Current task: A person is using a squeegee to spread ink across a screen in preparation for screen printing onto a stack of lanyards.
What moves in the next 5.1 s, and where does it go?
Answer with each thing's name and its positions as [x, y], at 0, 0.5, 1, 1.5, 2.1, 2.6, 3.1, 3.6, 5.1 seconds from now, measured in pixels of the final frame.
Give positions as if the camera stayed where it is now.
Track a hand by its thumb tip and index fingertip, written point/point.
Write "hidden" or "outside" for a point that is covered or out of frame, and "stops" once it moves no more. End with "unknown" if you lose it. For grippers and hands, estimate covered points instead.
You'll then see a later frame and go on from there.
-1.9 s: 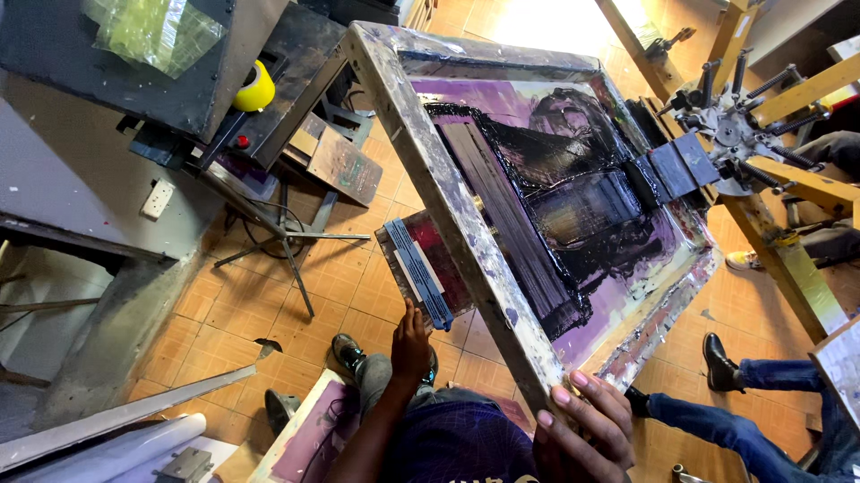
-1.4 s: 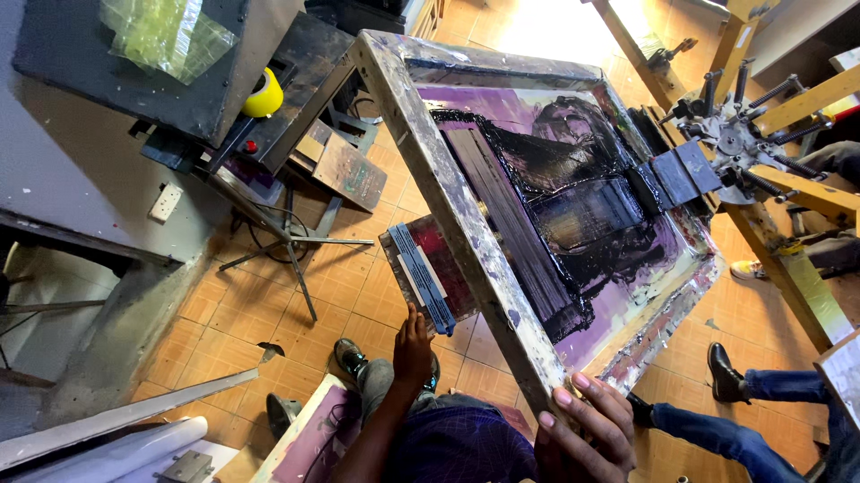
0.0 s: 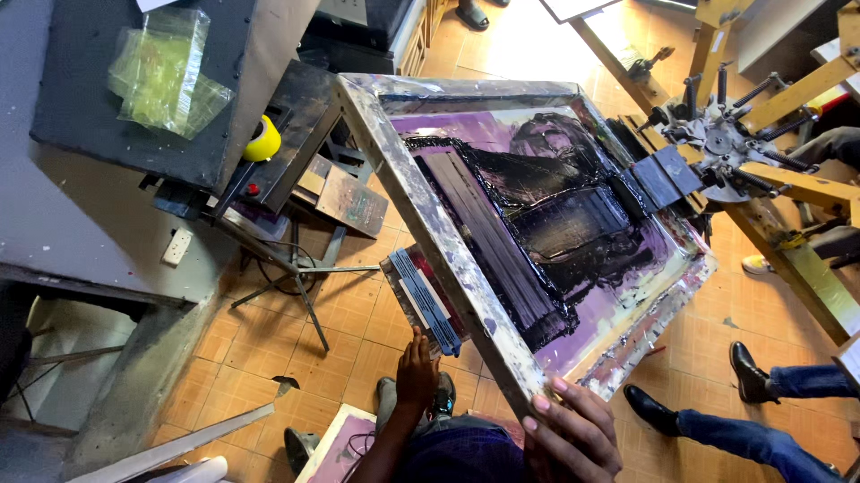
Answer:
left hand: [439, 358]/[425, 335] [434, 365]/[425, 341] [439, 367]/[429, 339] [439, 367]/[427, 341] [425, 350]/[423, 340] [423, 345]/[420, 336] [422, 343]/[418, 341] [436, 359]/[423, 347] [439, 371]/[426, 341]
right hand: [530, 427]/[526, 422] [528, 430]/[525, 421] [522, 415]/[522, 423] [516, 417]/[515, 420] [520, 428]/[517, 425] [519, 432]/[518, 427] [519, 433]/[517, 425] [509, 423]/[516, 428] [520, 433]/[517, 426]

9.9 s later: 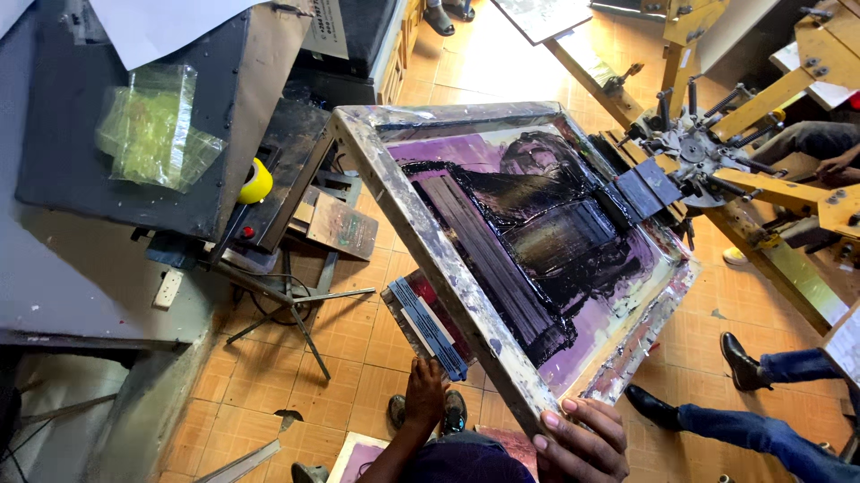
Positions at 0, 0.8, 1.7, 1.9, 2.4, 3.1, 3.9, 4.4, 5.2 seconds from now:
ink-stained screen printing frame: [524, 244] [523, 243] [519, 243] [520, 242] [521, 242] [518, 245] [514, 243] [515, 234] [482, 281]
platen with blue lanyards: [430, 323] [430, 323] [430, 323] [430, 323] [424, 314] [377, 214] [440, 82] hidden hidden
platen with blue lanyards: [847, 346] [847, 346] [847, 346] [847, 346] [847, 346] [807, 442] [568, 455] [475, 364] hidden
left hand: [449, 382]/[433, 358] [446, 380]/[429, 357] [446, 380]/[425, 357] [447, 381]/[426, 357] [441, 378]/[423, 354] [394, 285]/[382, 272] [469, 403]/[464, 408] [451, 371]/[416, 336] [399, 358]/[410, 359]
right hand: [543, 447]/[538, 440] [548, 449]/[546, 445] [555, 460]/[550, 450] [554, 452]/[548, 447] [548, 450]/[545, 448] [550, 457]/[545, 447] [548, 445]/[546, 440] [574, 459]/[572, 445] [446, 448]/[450, 446]

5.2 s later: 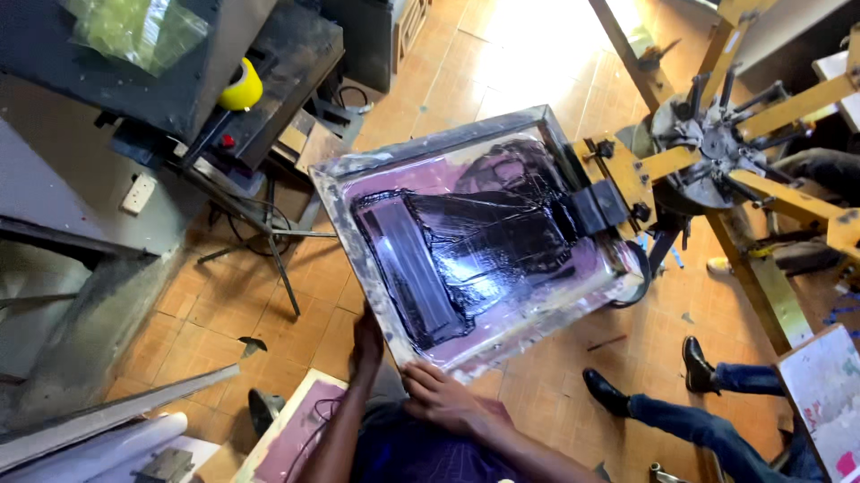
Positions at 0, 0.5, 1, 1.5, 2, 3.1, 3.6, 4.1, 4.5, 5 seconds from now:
ink-stained screen printing frame: [470, 244] [456, 256] [463, 262] [458, 258] [454, 249] [455, 251] [459, 250] [454, 256] [457, 253] [462, 252]
small inky squeegee: [591, 211] [571, 233] [496, 254] [344, 232] [377, 316] [355, 305] [474, 266] [537, 230] [650, 171] [650, 171]
left hand: [371, 309]/[382, 311] [385, 338]/[384, 341] [388, 340]/[388, 345] [389, 335]/[392, 344] [386, 333]/[389, 343] [389, 347]/[395, 360] [394, 351]/[401, 364] [393, 354]/[401, 371] [398, 355]/[407, 375] [401, 358]/[406, 372]
right hand: [403, 403]/[407, 402] [561, 212]/[580, 205] [507, 244]/[512, 234] [387, 224]/[365, 224] [425, 323]/[404, 314] [401, 305]/[390, 305] [507, 267]/[499, 254] [558, 223]/[563, 203] [436, 353]/[438, 352] [428, 393]/[425, 387]

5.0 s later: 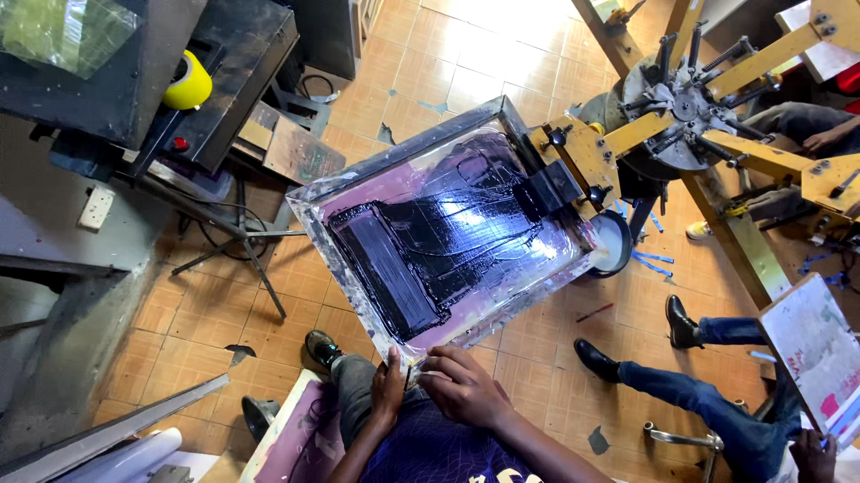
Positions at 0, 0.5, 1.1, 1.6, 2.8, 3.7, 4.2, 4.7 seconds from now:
ink-stained screen printing frame: [443, 235] [448, 226] [507, 176] [504, 181] stops
left hand: [392, 348]/[399, 361] [401, 361]/[412, 375] [406, 316]/[385, 295] [407, 324]/[388, 297] [413, 336]/[393, 307] [412, 333]/[393, 306] [411, 334]/[393, 310] [401, 329]/[388, 305]
right hand: [422, 385]/[418, 379] [418, 411]/[405, 395] [534, 426]/[540, 419] [517, 416]/[520, 411] stops

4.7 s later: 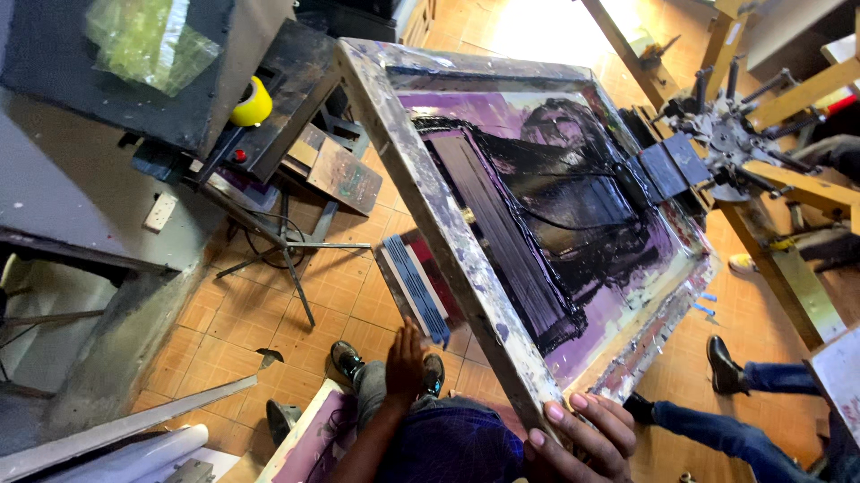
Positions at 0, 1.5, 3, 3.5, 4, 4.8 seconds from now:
ink-stained screen printing frame: [535, 219] [529, 215] [533, 214] [535, 223] [535, 223] [505, 238]
platen with blue lanyards: hidden hidden [523, 431] [374, 119] [398, 195] hidden
left hand: [425, 347]/[414, 323] [465, 366]/[453, 353] [425, 328]/[420, 338] [421, 291]/[421, 299] [378, 260]/[398, 277] [421, 338]/[434, 369]
right hand: [533, 436]/[536, 436] [533, 440]/[533, 439] [532, 438]/[534, 439] [534, 437]/[538, 441] [530, 444]/[533, 435] [467, 431]/[459, 422]

